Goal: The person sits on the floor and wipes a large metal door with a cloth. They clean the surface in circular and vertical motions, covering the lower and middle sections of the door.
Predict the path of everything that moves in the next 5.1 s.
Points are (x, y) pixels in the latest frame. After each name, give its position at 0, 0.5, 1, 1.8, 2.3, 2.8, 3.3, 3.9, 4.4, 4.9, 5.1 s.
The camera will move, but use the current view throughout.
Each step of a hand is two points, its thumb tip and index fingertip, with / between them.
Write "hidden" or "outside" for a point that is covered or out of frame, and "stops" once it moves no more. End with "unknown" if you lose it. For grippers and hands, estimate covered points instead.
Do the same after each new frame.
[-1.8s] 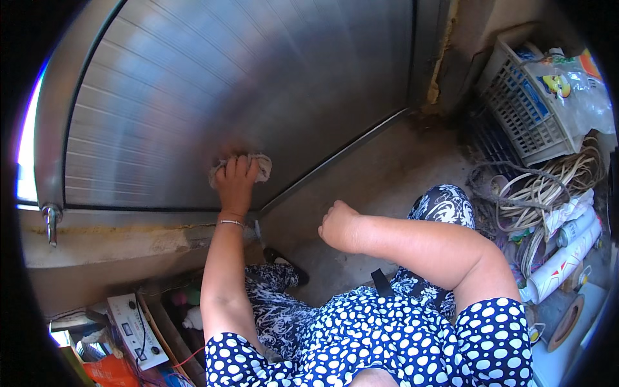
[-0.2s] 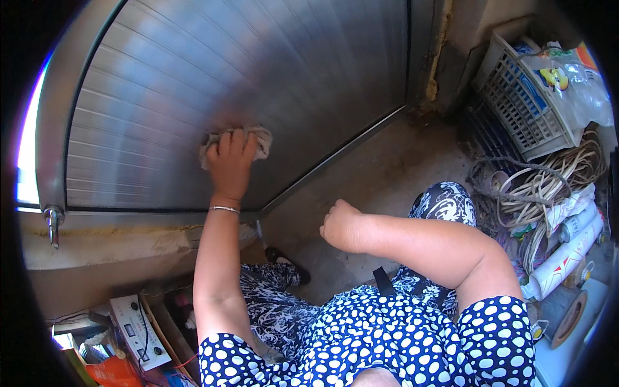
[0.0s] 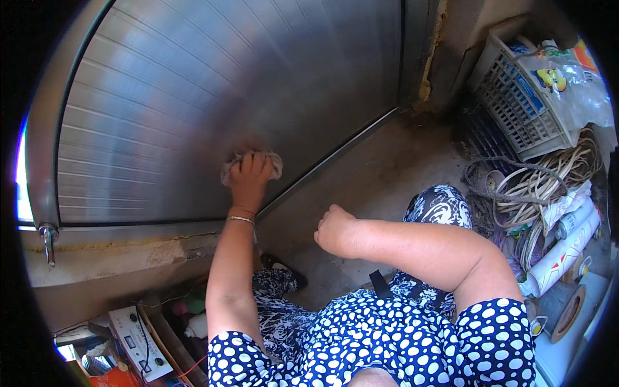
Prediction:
beige cleaning cloth: (253, 165) (224, 146) (109, 86) (263, 162) (192, 105) (186, 71) (264, 133) (225, 105) (175, 47) (266, 111) (281, 130)
left hand: (263, 171)/(266, 160) (220, 163)/(223, 135) (113, 98)/(97, 70) (272, 167)/(276, 156) (188, 130)/(187, 96) (187, 84)/(189, 56) (275, 139)/(279, 125) (223, 117)/(228, 92) (178, 65)/(180, 28) (273, 116)/(281, 101) (291, 137)/(297, 125)
right hand: (339, 243)/(333, 236) (335, 231)/(330, 225) (335, 224)/(331, 220) (339, 237)/(332, 231) (337, 226)/(333, 222) (338, 226)/(333, 222) (339, 234)/(333, 227) (335, 225)/(330, 220) (342, 225)/(336, 219) (345, 233)/(339, 227) (343, 236)/(339, 230)

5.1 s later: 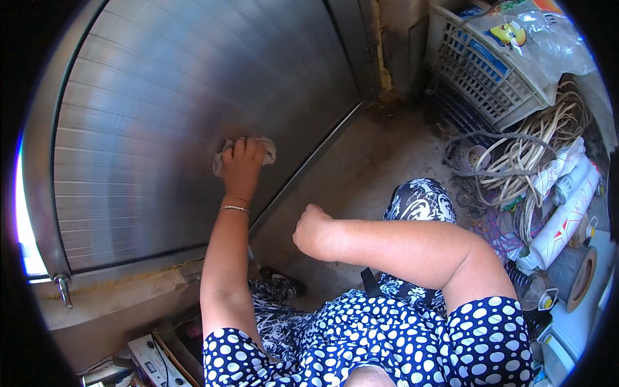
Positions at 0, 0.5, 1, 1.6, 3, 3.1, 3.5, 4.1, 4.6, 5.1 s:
beige cleaning cloth: (246, 153) (225, 142) (97, 96) (230, 145) (169, 81) (186, 86) (243, 120) (182, 78) (149, 46) (247, 97)
left hand: (257, 157)/(259, 144) (228, 149)/(229, 128) (99, 112)/(86, 86) (240, 146)/(242, 135) (172, 95)/(174, 63) (192, 95)/(199, 73) (254, 124)/(259, 111) (180, 90)/(186, 60) (152, 57)/(152, 25) (259, 99)/(265, 86)
right hand: (320, 243)/(316, 238) (318, 239)/(313, 233) (319, 231)/(314, 226) (322, 237)/(317, 232) (323, 233)/(317, 228) (324, 233)/(319, 227) (323, 238)/(317, 231) (320, 228)/(314, 222) (321, 231)/(315, 225) (324, 239)/(317, 232)

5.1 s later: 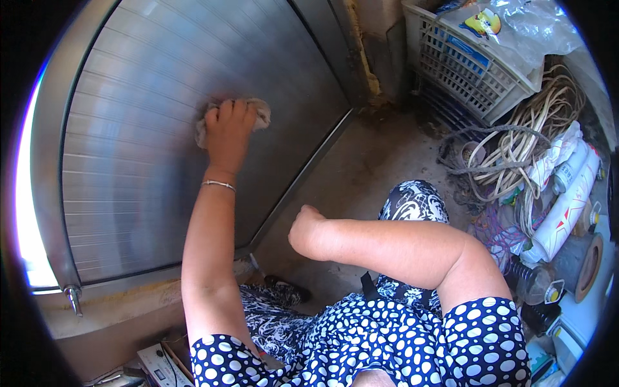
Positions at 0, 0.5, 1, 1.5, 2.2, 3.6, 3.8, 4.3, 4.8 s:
beige cleaning cloth: (235, 116) (229, 123) (130, 59) (219, 88) (249, 110) (268, 111) (259, 94) (143, 9) (227, 48)
left hand: (247, 117)/(251, 104) (238, 125)/(241, 113) (128, 68)/(126, 36) (228, 98)/(234, 78) (259, 114)/(261, 102) (279, 114)/(283, 104) (268, 98)/(271, 88) (141, 13)/outside (239, 55)/(246, 35)
right hand: (319, 246)/(312, 240) (313, 238)/(309, 232) (316, 232)/(313, 228) (321, 237)/(316, 232) (316, 241)/(310, 235) (318, 242)/(311, 235) (313, 240)/(306, 234) (311, 238)/(303, 231) (316, 240)/(309, 234)

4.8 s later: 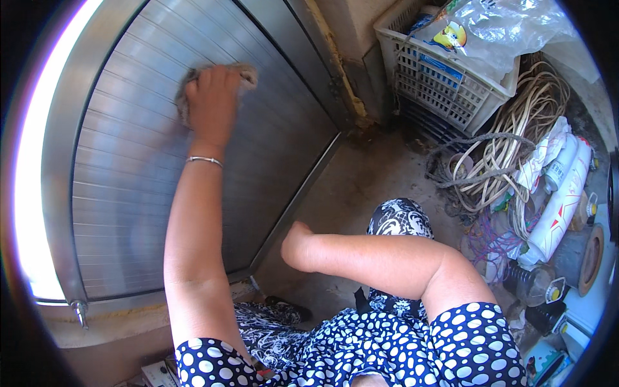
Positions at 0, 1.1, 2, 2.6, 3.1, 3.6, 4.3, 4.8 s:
beige cleaning cloth: (217, 85) (166, 49) (245, 55) (272, 145) (226, 246) (230, 249) (265, 186) outside
left hand: (228, 91)/(233, 72) (165, 55)/(169, 29) (259, 58)/(265, 46) (267, 136)/(262, 124) (205, 240)/(214, 222) (226, 247)/(217, 237) (171, 275)/(172, 276) (166, 290)/(168, 297)
right hand: (309, 260)/(302, 255) (304, 260)/(296, 253) (306, 263)/(299, 256) (305, 254)/(297, 246) (258, 231)/(250, 223) (235, 285)/(237, 234) (264, 199)/(267, 156) (166, 19)/outside

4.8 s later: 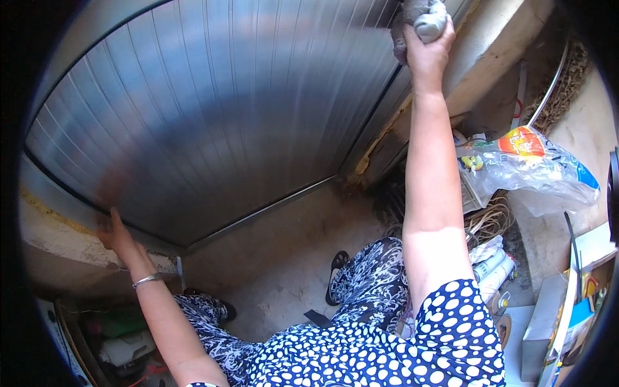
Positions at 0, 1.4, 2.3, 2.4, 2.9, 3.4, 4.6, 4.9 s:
beige cleaning cloth: (418, 23) (331, 184) (338, 133) (345, 101) (335, 149) (314, 192) (349, 69) (321, 141)
left hand: (112, 208)/(102, 218) (117, 219)/(95, 225) (123, 210)/(104, 213) (123, 210)/(104, 212) (123, 212)/(107, 213) (121, 218)/(102, 222) (127, 208)/(111, 208) (126, 209)/(111, 210)
right hand: (402, 30)/(443, 21) (325, 180)/(331, 182) (336, 122)/(339, 123) (343, 94)/(347, 91) (326, 144)/(343, 145) (308, 188)/(311, 188) (334, 68)/(362, 60) (309, 142)/(336, 138)

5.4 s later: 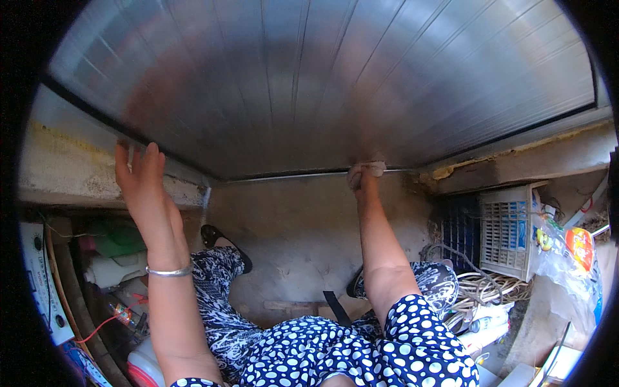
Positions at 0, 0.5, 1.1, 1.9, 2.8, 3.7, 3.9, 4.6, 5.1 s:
beige cleaning cloth: (366, 171) (361, 171) (481, 92) (364, 165) (365, 153) (372, 142) (345, 163) (332, 175) (444, 71)
left hand: (152, 144)/(125, 140) (152, 147)/(123, 143) (158, 132)/(135, 126) (155, 141)/(133, 134) (161, 136)/(140, 131) (165, 135)/(155, 124) (167, 138)/(155, 128) (167, 142)/(149, 136) (171, 131)/(156, 120)
right hand: (362, 163)/(363, 161) (360, 166)/(358, 164) (480, 86)/(482, 75) (361, 159)/(364, 155) (372, 145)/(365, 141) (370, 138)/(379, 127) (341, 160)/(346, 150) (329, 170)/(330, 168) (445, 59)/(449, 41)

